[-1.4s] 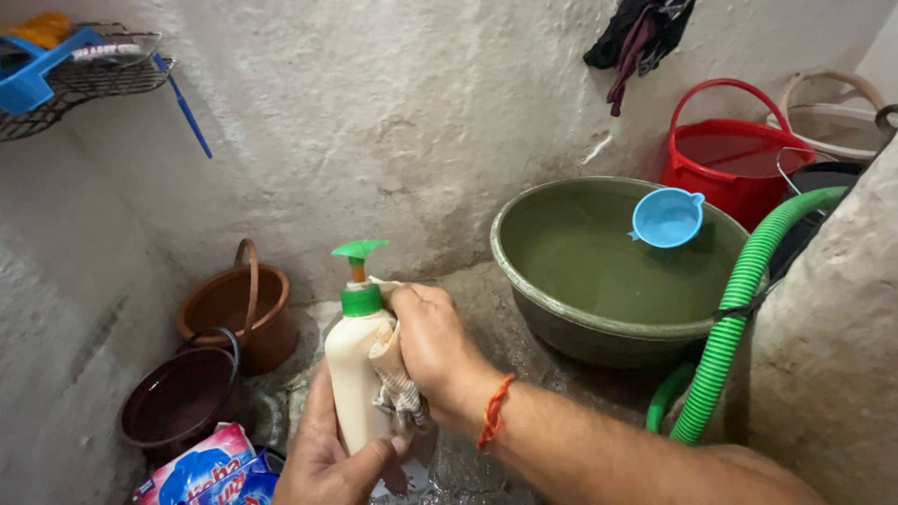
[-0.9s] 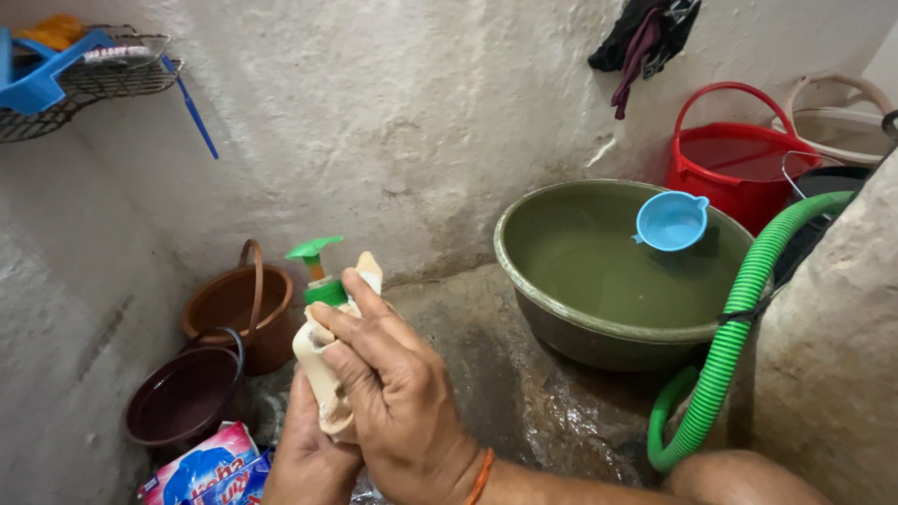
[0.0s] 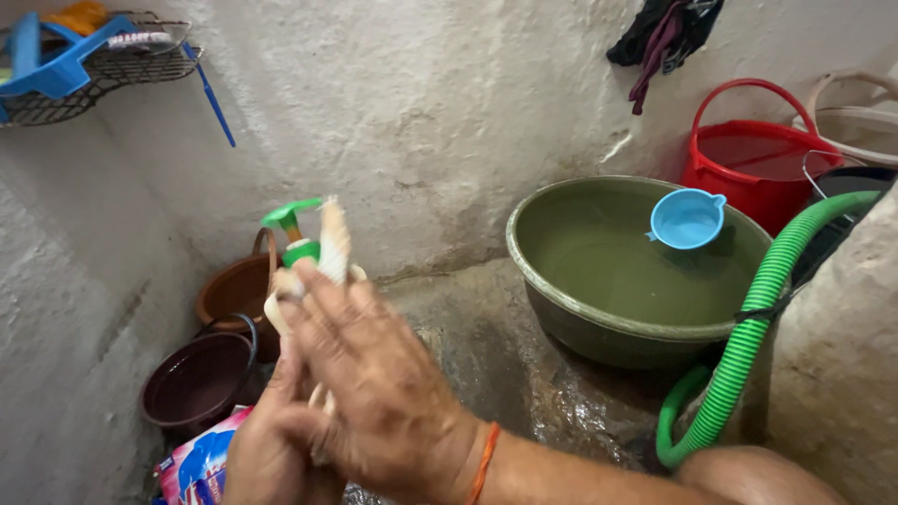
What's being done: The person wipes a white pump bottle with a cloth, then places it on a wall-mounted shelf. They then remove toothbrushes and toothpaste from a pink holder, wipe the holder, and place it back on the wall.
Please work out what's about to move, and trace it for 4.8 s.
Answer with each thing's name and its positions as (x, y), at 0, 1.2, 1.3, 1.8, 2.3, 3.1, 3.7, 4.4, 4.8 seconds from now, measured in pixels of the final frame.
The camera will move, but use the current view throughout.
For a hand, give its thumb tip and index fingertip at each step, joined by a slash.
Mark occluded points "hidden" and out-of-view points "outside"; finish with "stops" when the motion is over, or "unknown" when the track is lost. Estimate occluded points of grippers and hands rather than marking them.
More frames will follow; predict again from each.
white pump bottle with green top: (297, 302) (308, 305) (300, 308) (337, 288) (351, 322) (331, 309) (338, 330) (325, 295) (332, 308)
white checked cloth: (323, 274) (359, 457) (355, 439) (289, 345) (385, 311) (376, 309) (371, 266) (309, 286) (378, 313)
left hand: (299, 354)/(329, 299) (308, 331)/(304, 296) (302, 327)/(299, 294) (310, 358)/(328, 300) (316, 336)/(351, 286) (322, 334)/(335, 288) (325, 338)/(334, 300) (302, 337)/(341, 299) (287, 331)/(330, 293)
right hand: (278, 438)/(300, 305) (322, 393)/(309, 409) (327, 383)/(319, 404) (269, 437)/(288, 311) (387, 271)/(372, 281) (330, 333)/(334, 296) (354, 302)/(372, 232) (317, 367)/(338, 247) (326, 320)/(355, 285)

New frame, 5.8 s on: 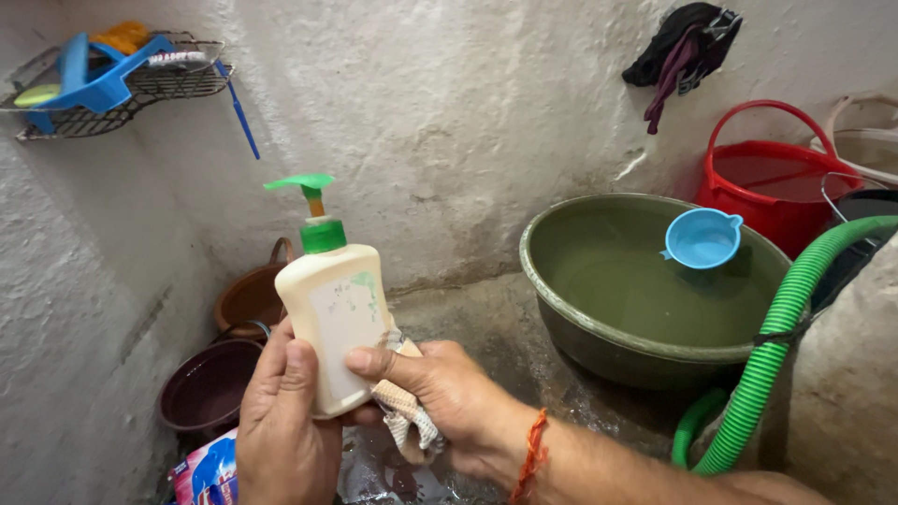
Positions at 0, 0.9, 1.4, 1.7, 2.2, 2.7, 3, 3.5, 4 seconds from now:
white pump bottle with green top: (337, 316) (345, 327) (354, 282) (354, 329) (346, 281) (360, 345) (355, 339) (314, 311) (357, 347)
white checked cloth: (403, 400) (425, 309) (314, 339) (391, 321) (325, 299) (398, 332) (390, 300) (340, 286) (393, 322)
left hand: (294, 337)/(325, 292) (330, 355)/(334, 313) (333, 369)/(341, 325) (343, 363)/(355, 315) (335, 376)/(346, 317) (345, 359)/(358, 316) (369, 367)/(362, 313) (320, 350)/(350, 296) (333, 358)/(356, 324)
right hand: (355, 354)/(354, 381) (412, 289)/(411, 307) (332, 403)/(333, 308) (396, 306)/(404, 258) (341, 380)/(340, 293) (400, 310)/(394, 306) (382, 338)/(408, 264) (323, 401)/(351, 287) (384, 309)/(393, 274)

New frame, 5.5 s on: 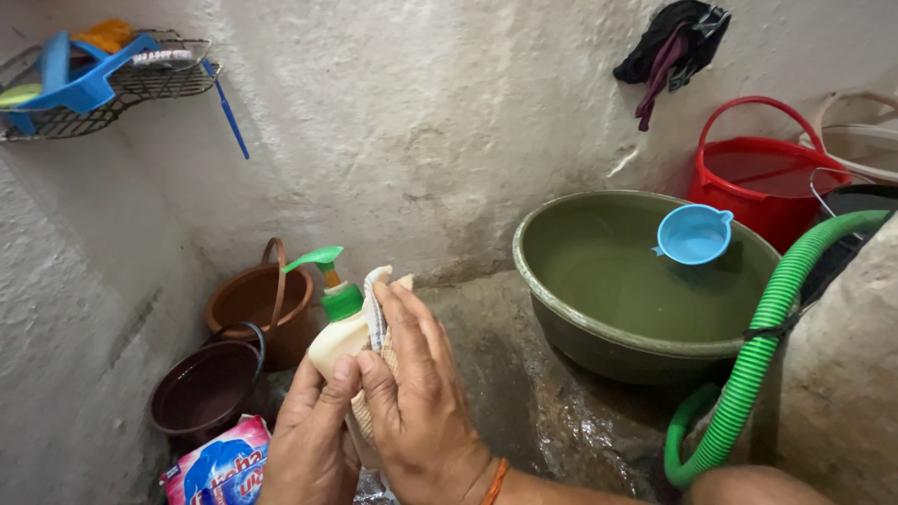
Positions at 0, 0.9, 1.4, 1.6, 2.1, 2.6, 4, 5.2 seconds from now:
white pump bottle with green top: (345, 348) (342, 354) (363, 371) (346, 364) (356, 366) (328, 340) (335, 338) (361, 370)
white checked cloth: (376, 323) (374, 327) (386, 313) (371, 306) (382, 317) (349, 307) (359, 327) (384, 326)
left hand: (340, 360)/(357, 323) (341, 370)/(359, 333) (338, 366)/(357, 330) (333, 361)/(350, 324) (339, 359)/(347, 318) (309, 355)/(351, 306) (319, 353)/(365, 318) (338, 365)/(348, 307)
right hand: (360, 353)/(383, 280) (352, 357)/(377, 300) (383, 330)/(383, 300) (366, 347)/(379, 286) (383, 326)/(383, 305) (348, 359)/(359, 285) (327, 392)/(378, 301) (354, 336)/(366, 281)

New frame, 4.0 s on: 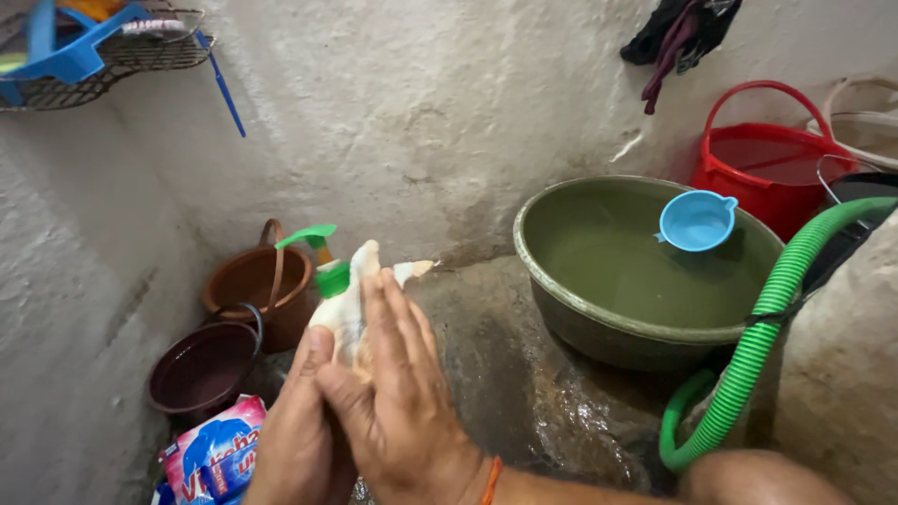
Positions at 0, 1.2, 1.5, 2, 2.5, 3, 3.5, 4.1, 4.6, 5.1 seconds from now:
white pump bottle with green top: (334, 316) (360, 346) (361, 318) (365, 342) (326, 263) (368, 348) (379, 365) (340, 326) (322, 283) (367, 354)
white checked cloth: (358, 302) (383, 302) (394, 306) (412, 274) (343, 301) (389, 271) (404, 338) (378, 293) (355, 274) (402, 326)
left hand: (318, 329)/(364, 297) (336, 341)/(347, 285) (375, 357)/(338, 284) (360, 356)/(351, 312) (337, 350)/(347, 289) (384, 374)/(363, 304) (384, 386)/(370, 315) (373, 372)/(356, 308) (352, 372)/(347, 304) (370, 377)/(368, 317)
right hand: (324, 365)/(377, 277) (352, 310)/(365, 258) (354, 320)/(360, 277) (385, 287)/(385, 269) (317, 368)/(372, 254) (393, 282)/(387, 278) (377, 282)/(400, 312) (348, 330)/(386, 263) (326, 379)/(326, 293) (409, 273)/(385, 286)

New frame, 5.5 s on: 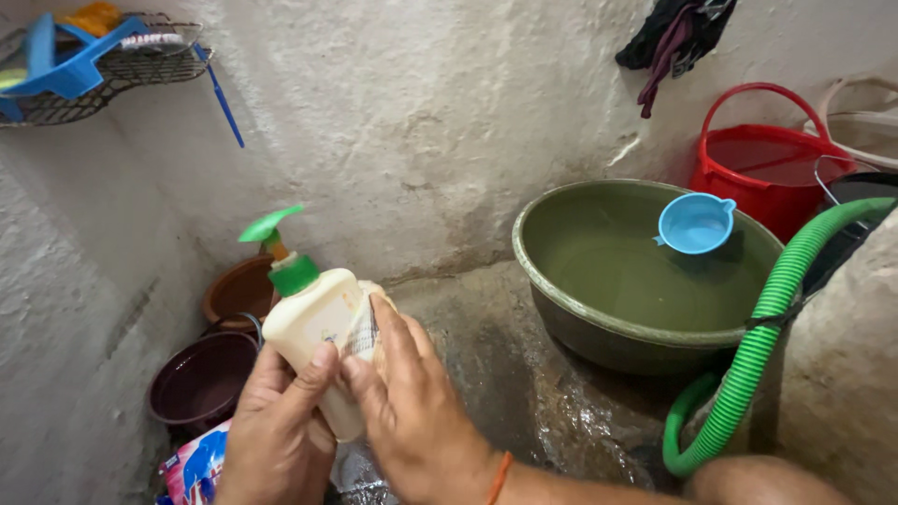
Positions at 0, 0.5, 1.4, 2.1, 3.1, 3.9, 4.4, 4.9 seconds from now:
white pump bottle with green top: (323, 334) (317, 328) (325, 296) (334, 319) (329, 292) (336, 296) (321, 316) (335, 285)
white checked cloth: (365, 323) (363, 445) (306, 358) (365, 343) (303, 324) (327, 306) (348, 310) (319, 302)
left hand: (322, 352)/(316, 300) (308, 344)/(305, 299) (285, 342)/(346, 320) (328, 351)/(341, 314) (301, 358)/(343, 322) (309, 347)/(338, 298) (305, 342)/(344, 293) (306, 351)/(333, 293)
right hand: (345, 349)/(378, 289) (350, 364)/(325, 417) (287, 444)/(318, 316) (319, 377)/(343, 313) (314, 393)/(322, 297) (338, 366)/(334, 286) (342, 355)/(360, 272) (327, 366)/(317, 282)

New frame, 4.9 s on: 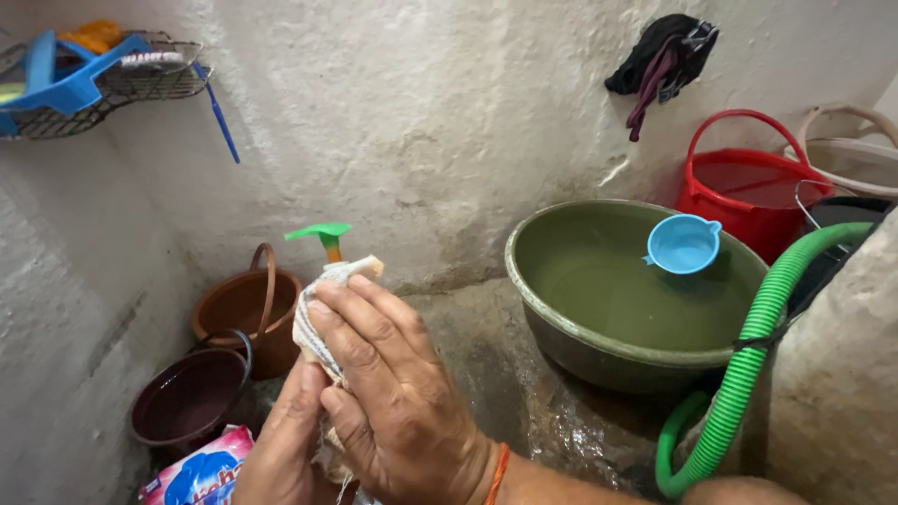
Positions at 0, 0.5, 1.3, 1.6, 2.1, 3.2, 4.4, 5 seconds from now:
white pump bottle with green top: (334, 302) (375, 389) (390, 329) (413, 338) (432, 334) (323, 313) (322, 308) (336, 425)
white checked cloth: (320, 320) (403, 350) (409, 298) (432, 309) (448, 307) (333, 364) (333, 379) (371, 352)
left hand: (304, 368)/(332, 309) (355, 380)/(371, 338) (344, 393)/(332, 325) (316, 382)/(318, 323) (289, 373)/(312, 318) (308, 367)/(340, 328) (302, 381)/(314, 335) (317, 403)/(316, 327)
right hand: (326, 383)/(319, 300) (408, 267)/(380, 300) (353, 327)/(388, 292) (372, 343)/(401, 299) (396, 339)/(425, 291) (278, 441)/(337, 319) (277, 458)/(311, 351) (352, 358)/(347, 327)

